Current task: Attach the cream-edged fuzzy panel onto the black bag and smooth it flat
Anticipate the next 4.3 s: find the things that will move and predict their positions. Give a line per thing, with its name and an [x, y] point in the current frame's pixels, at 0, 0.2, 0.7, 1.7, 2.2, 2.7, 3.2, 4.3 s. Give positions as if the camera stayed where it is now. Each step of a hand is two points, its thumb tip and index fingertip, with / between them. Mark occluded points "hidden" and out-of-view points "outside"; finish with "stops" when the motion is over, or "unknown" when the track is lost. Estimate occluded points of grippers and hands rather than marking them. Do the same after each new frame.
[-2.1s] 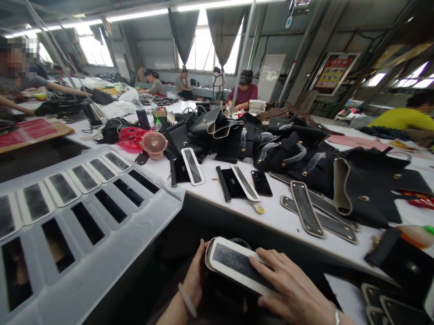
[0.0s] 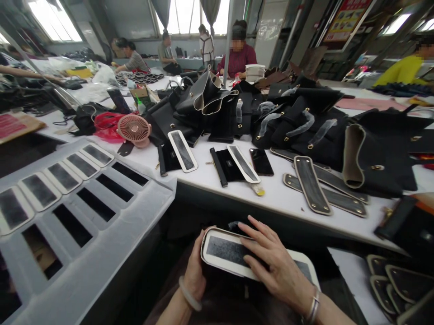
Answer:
black handbag with wrapped handle: [244, 271] [243, 268] [242, 271] [241, 267] [249, 240] [250, 242] [258, 244] [260, 244]
right hand: [247, 257]/[234, 242] [238, 255]/[226, 243] [234, 255]/[224, 243] [220, 254]/[211, 236] [296, 239]/[293, 232] [293, 254]/[280, 260] [294, 250]/[278, 251] unknown

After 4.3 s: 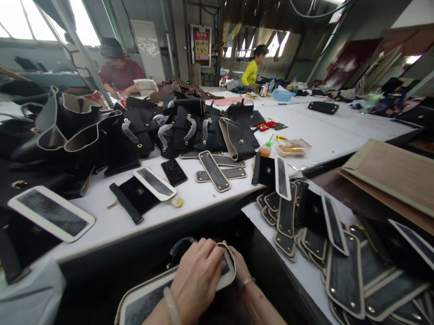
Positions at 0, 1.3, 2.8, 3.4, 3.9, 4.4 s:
black handbag with wrapped handle: [176, 266] [173, 265] [173, 265] [176, 264] [173, 261] [174, 282]
left hand: [220, 261]/[226, 259] [224, 293]/[230, 278] [218, 295]/[223, 274] [217, 307]/[218, 275] [171, 288]/[175, 265] [124, 308]/[144, 295]

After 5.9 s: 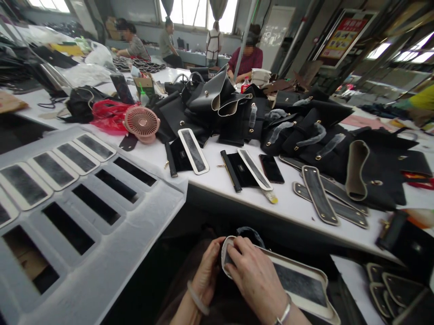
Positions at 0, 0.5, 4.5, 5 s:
cream-edged fuzzy panel: [278, 278] [280, 279] [289, 276] [290, 276]
black handbag with wrapped handle: [264, 268] [266, 270] [290, 261] [288, 258]
left hand: [218, 244]/[226, 240] [219, 246]/[229, 241] [305, 272]/[319, 275] [304, 279]/[318, 272]

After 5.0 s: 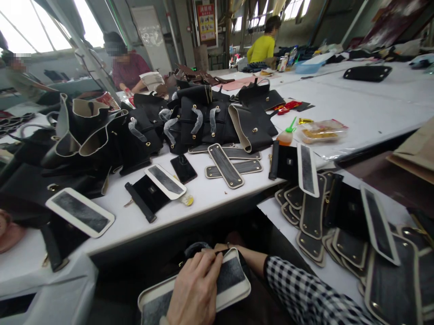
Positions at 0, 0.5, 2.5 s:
cream-edged fuzzy panel: [195, 291] [196, 293] [210, 287]
left hand: [211, 278]/[224, 255] [210, 287]/[224, 254] [182, 254]/[188, 256]

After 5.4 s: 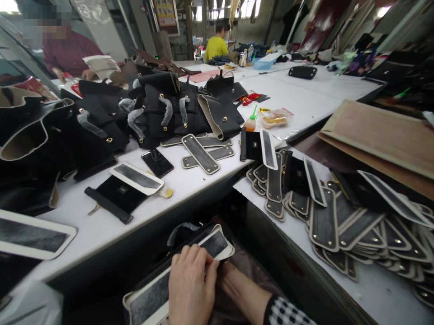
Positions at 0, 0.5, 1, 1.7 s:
black handbag with wrapped handle: [178, 255] [181, 251] [179, 257] [175, 263]
left hand: [214, 259]/[213, 270] [216, 256]/[213, 267] [216, 258]/[213, 263] [197, 273]/[200, 280]

